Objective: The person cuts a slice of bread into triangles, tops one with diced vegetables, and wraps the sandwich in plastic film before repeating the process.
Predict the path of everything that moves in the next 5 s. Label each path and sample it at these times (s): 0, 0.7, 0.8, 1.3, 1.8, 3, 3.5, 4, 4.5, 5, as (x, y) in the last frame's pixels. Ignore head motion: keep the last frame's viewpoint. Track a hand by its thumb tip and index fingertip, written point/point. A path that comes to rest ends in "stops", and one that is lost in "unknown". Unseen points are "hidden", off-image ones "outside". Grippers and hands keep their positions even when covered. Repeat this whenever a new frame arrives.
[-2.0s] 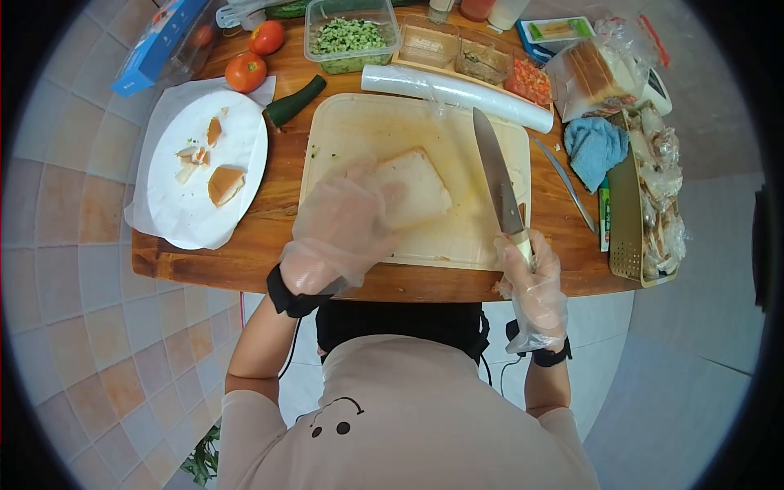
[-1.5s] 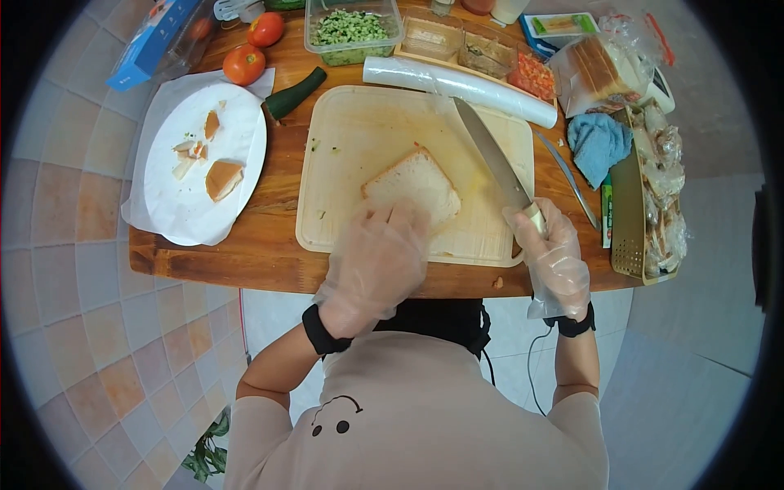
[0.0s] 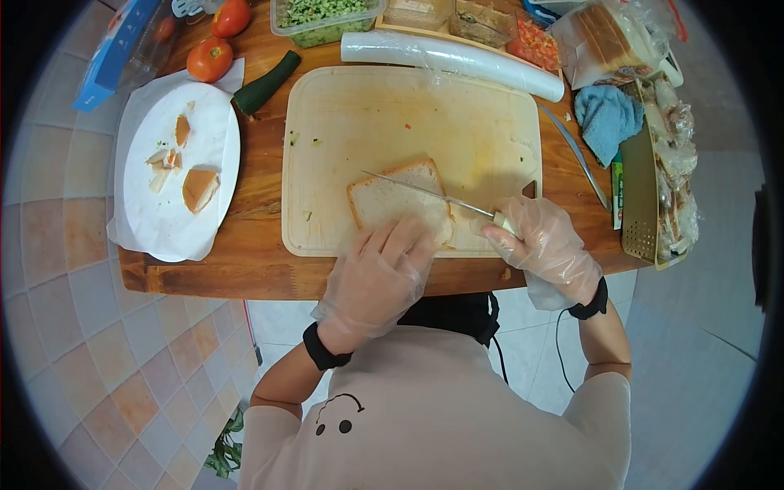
kitchen knife with pale handle: (451, 200) (456, 206) (456, 207) (452, 206) (450, 207) (440, 203) (444, 207) (455, 210) (474, 218) (521, 200)
bread corner with brown crust: hidden hidden hidden hidden hidden hidden hidden hidden (432, 180) (448, 170)
left hand: (416, 261)/(430, 232) (411, 258)/(431, 232) (410, 257)/(429, 232) (408, 255)/(430, 232) (407, 255)/(432, 232) (408, 253)/(433, 233) (408, 248)/(432, 236) (409, 248)/(430, 234) (414, 253)/(432, 235) (435, 175)/(421, 153)
right hand: (484, 233)/(506, 221) (483, 238)/(506, 228) (482, 237)/(507, 230) (480, 235)/(505, 234) (479, 233)/(502, 231) (475, 229)/(495, 225) (476, 230)/(495, 227) (489, 233)/(505, 229) (528, 252)/(546, 252) (537, 241)/(554, 246)

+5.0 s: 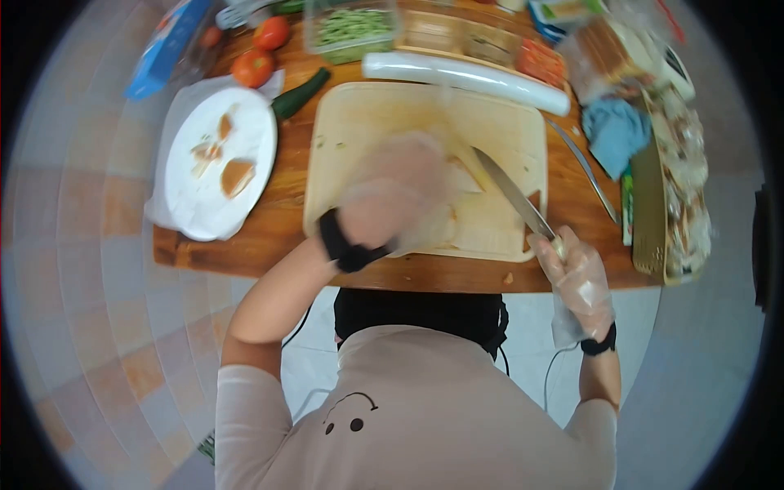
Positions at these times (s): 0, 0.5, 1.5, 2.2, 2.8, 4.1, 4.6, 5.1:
kitchen knife with pale handle: (524, 206) (547, 200) (514, 209) (520, 212) (516, 210) (457, 201) stops
slice of white bread: (426, 225) (426, 225) (409, 216) (406, 203) stops
bread corner with brown crust: (456, 175) (289, 134) (232, 173) stops
left hand: (442, 178)/(431, 159) (287, 151)/(279, 127) (386, 259)/(365, 208) (351, 220)/(355, 174) (374, 233)/(373, 195) (419, 256)/(423, 223) stops
right hand: (538, 244)/(555, 251) (554, 239)/(557, 249) (522, 247)/(537, 253) (527, 251)/(539, 255) (525, 249)/(538, 255) (485, 226)/(504, 212) (486, 221)/(505, 206) (486, 216)/(507, 205)

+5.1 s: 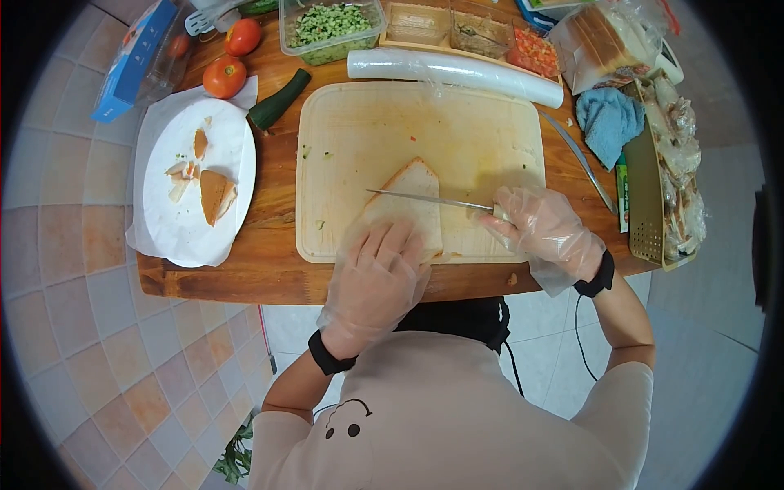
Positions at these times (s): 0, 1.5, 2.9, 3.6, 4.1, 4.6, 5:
kitchen knife with pale handle: (451, 202) (449, 149) (439, 229) (440, 232) (439, 232) (427, 228) (427, 229)
slice of white bread: (405, 212) (407, 209) (399, 237) stops
left hand: (418, 268)/(420, 237) (417, 265)/(420, 243) (408, 282)/(422, 262) (408, 281)/(426, 261) (408, 279)/(425, 261) stops
right hand: (485, 220)/(505, 206) (472, 200)/(486, 178) (478, 246)/(501, 234) (477, 250)/(501, 239) (477, 249)/(500, 241) (460, 242)/(477, 236) (460, 245)/(476, 237)

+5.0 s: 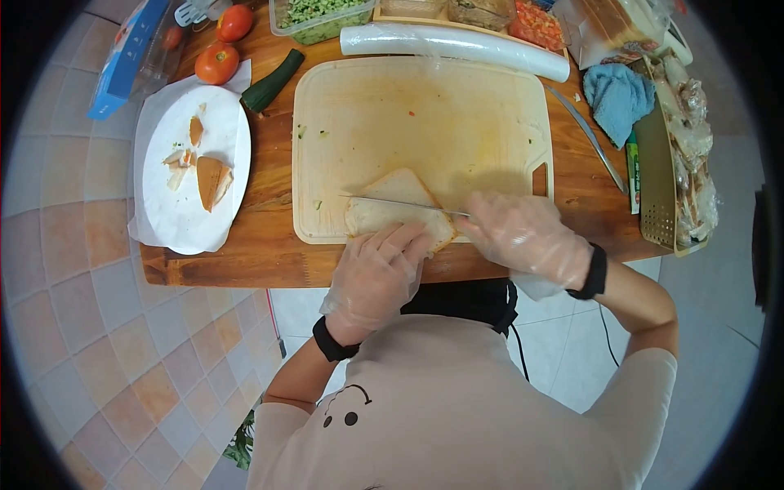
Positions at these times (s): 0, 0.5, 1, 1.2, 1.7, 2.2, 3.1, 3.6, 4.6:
kitchen knife with pale handle: (429, 207) (453, 212) (458, 209) (431, 205) (469, 208) (423, 203) (518, 165) (518, 161) (501, 172)
slice of white bread: (398, 216) (401, 223) (400, 223) (399, 221) (399, 220) (399, 222) (401, 230) (401, 230) (392, 199)
triangular white bread piece: hidden (396, 176) (396, 176) (396, 176) (396, 176) (396, 176) (403, 178) (239, 162) (237, 164)
left hand: (412, 255)/(428, 241) (410, 256)/(428, 241) (409, 255)/(427, 241) (409, 256)/(427, 241) (414, 259)/(426, 243) (420, 263)/(429, 238) (384, 178)/(392, 143) (226, 162)/(226, 142) (405, 244)/(358, 187)
right hand: (463, 224)/(480, 215) (489, 226)/(509, 224) (501, 225)/(523, 218) (466, 218)/(492, 211) (522, 225)/(542, 218) (461, 218)/(487, 209) (539, 207)/(549, 206) (539, 206)/(548, 207) (522, 215)/(539, 219)

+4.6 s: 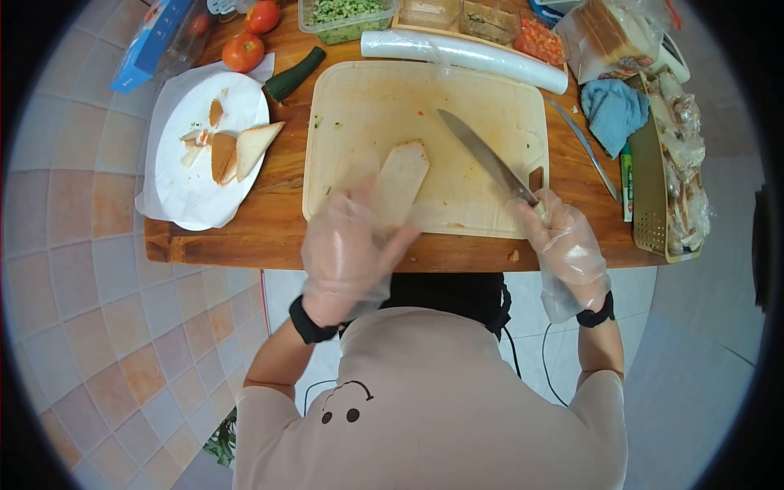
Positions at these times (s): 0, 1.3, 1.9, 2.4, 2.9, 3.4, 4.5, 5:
kitchen knife with pale handle: (500, 169) (438, 181) (439, 182) (440, 181) (455, 172) (443, 183) stops
left hand: (407, 230)/(368, 174) (403, 238)/(407, 210) (403, 238)/(408, 207) (417, 248)/(424, 226) (360, 246)/(364, 233) (417, 244)/(409, 210) (409, 240)/(412, 211) (409, 239)/(412, 213)
right hand: (518, 208)/(534, 214) (468, 201)/(493, 198) (467, 202)/(492, 202) (466, 205)/(492, 205) (484, 205)/(509, 204) (471, 210)/(495, 208) (470, 209)/(495, 206) (473, 200)/(498, 195)

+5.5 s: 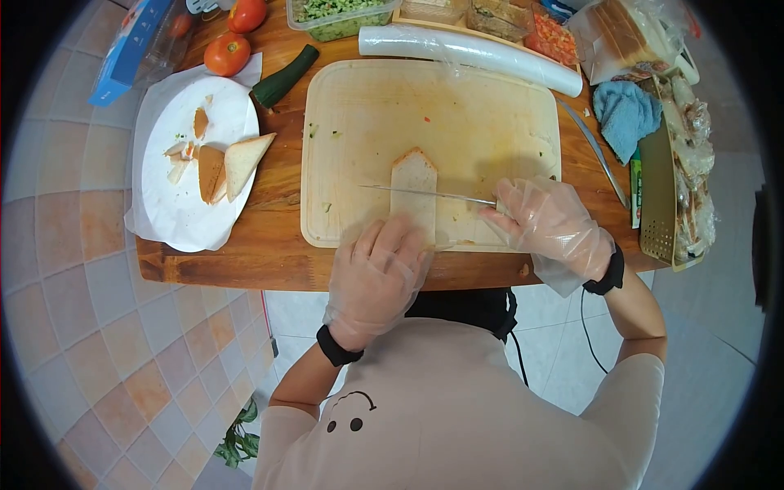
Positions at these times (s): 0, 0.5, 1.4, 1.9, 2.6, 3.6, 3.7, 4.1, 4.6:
kitchen knife with pale handle: (450, 196) (450, 194) (449, 197) (449, 195) (449, 196) (465, 195) (481, 198) (517, 185) (534, 181)
slice of white bread: (413, 201) (414, 200) (414, 200) (413, 201) (413, 200) (411, 202) (412, 210) (411, 225) (411, 225)
small pointed bread piece: hidden hidden hidden hidden hidden (420, 167) (420, 167) (420, 167) (272, 137)
left hand: (414, 257)/(422, 233) (430, 254)/(421, 228) (426, 254)/(421, 230) (428, 253)/(416, 235) (426, 254)/(419, 231) (422, 251)/(425, 227) (423, 250)/(425, 226) (403, 168)/(378, 129) (268, 129)/(272, 113)
right hand: (485, 210)/(511, 201) (485, 209)/(509, 200) (482, 213)/(510, 209) (489, 214)/(509, 206) (484, 209)/(514, 205) (503, 206)/(521, 200) (523, 211)/(544, 205) (540, 216)/(555, 214) (553, 219)/(564, 221)

